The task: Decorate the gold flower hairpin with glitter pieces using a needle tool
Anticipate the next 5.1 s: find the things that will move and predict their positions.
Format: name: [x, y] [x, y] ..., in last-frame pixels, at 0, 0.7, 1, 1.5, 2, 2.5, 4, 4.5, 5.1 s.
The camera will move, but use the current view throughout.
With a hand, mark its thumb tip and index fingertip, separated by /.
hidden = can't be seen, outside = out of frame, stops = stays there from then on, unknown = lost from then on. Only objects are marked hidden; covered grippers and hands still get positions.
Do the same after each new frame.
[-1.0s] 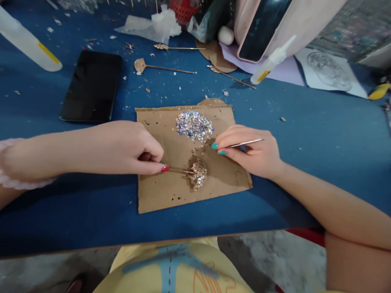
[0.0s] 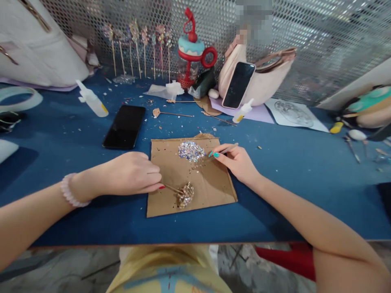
gold flower hairpin: [185, 195] [174, 206] [173, 206] [173, 205] [173, 204] [175, 203] [178, 201] stops
thin metal needle tool: [222, 151] [221, 155] [223, 155] [208, 161] [198, 154] [202, 150] [203, 150] [209, 153] [216, 176]
brown cardboard sheet: [189, 174] [182, 183] stops
left hand: [161, 182]/[145, 184] [163, 191]/[154, 182] [163, 191]/[157, 181] [163, 185]/[161, 185] [162, 183]/[161, 184] stops
right hand: [211, 153]/[211, 156] [211, 159]/[210, 162] [213, 157]/[212, 159] [197, 164]/[194, 164] [188, 156]/[186, 158] [194, 152]/[191, 154] [194, 151]/[191, 154] [200, 154]/[197, 157] [207, 176]/[205, 181]

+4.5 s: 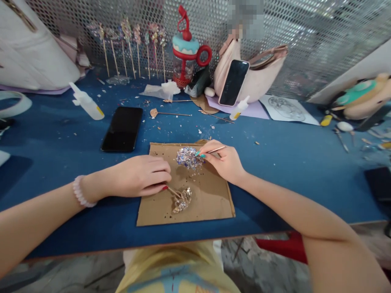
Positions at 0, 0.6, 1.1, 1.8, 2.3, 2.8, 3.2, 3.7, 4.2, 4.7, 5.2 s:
thin metal needle tool: [210, 151] [219, 174] [217, 181] stops
left hand: [166, 182]/[165, 184] [166, 182]/[165, 184] [166, 182]/[165, 184] [168, 183]/[165, 185] [167, 185]/[165, 186] [167, 185]/[165, 186] [167, 184]/[166, 187] [169, 190]/[170, 191] [167, 194]/[173, 195] stops
right hand: [201, 153]/[199, 156] [210, 174]/[208, 180] [207, 183]/[204, 188] stops

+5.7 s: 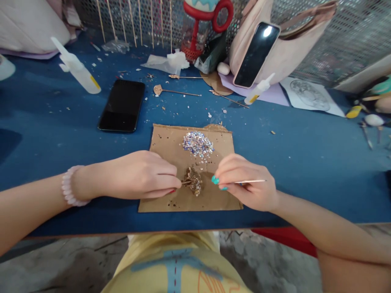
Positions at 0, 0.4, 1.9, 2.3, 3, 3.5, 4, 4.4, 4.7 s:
thin metal needle tool: [237, 182] [226, 185] [224, 192] [223, 191] [224, 192] stops
right hand: [219, 185]/[215, 187] [212, 187]/[209, 190] [210, 194]/[203, 197] [207, 194]/[204, 196] [209, 194]/[203, 196] [210, 194]/[205, 196] stops

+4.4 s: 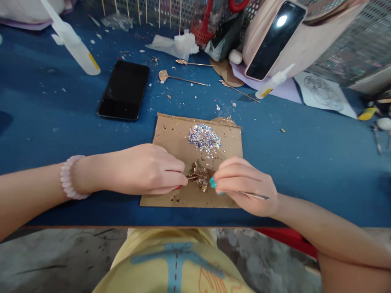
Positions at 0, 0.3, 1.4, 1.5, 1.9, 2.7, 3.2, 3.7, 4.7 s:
thin metal needle tool: [238, 191] [237, 191] [240, 198] [239, 199] [237, 204] [238, 208] [236, 209] [232, 218] [242, 189]
right hand: [221, 189]/[214, 191] [219, 190]/[213, 192] [222, 196]/[216, 198] [223, 198]/[215, 200] [224, 203]/[212, 204] [220, 203]/[211, 204] [221, 203]/[211, 201] [215, 215]/[209, 214] [221, 186]/[217, 189]

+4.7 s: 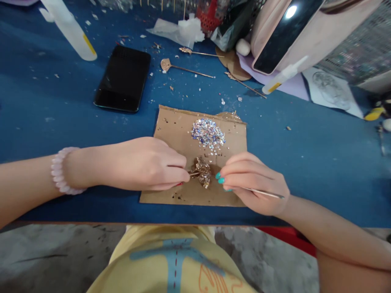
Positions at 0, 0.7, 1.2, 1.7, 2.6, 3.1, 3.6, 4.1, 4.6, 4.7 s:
thin metal needle tool: [248, 189] [244, 183] stops
left hand: [181, 179]/[178, 180] [180, 178]/[178, 180] [180, 178]/[176, 180] [180, 176]/[175, 180] [183, 175]/[199, 175] stops

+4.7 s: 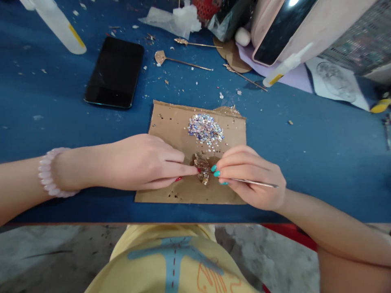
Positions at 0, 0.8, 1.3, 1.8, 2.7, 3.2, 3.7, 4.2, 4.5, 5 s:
thin metal needle tool: [241, 180] [245, 178] [244, 178] [245, 178] [242, 181] [242, 186] [243, 187] [242, 182] [239, 180] [232, 190]
left hand: [179, 175]/[196, 173] [178, 175]/[197, 173] [177, 175]/[197, 173] [180, 175]/[197, 172] [179, 175]/[195, 171] [180, 175]/[194, 171] [180, 175]/[195, 171] [180, 174]/[191, 172] [178, 172]/[173, 174] [179, 173]/[170, 175]
right hand: [220, 179]/[216, 180] [219, 177]/[217, 178] [220, 177]/[217, 179] [221, 178]/[219, 179] [221, 179]/[218, 182] [221, 183]/[217, 184] [218, 185]/[218, 185] [215, 181]/[216, 178] [214, 181]/[214, 179] [211, 186]/[209, 187]

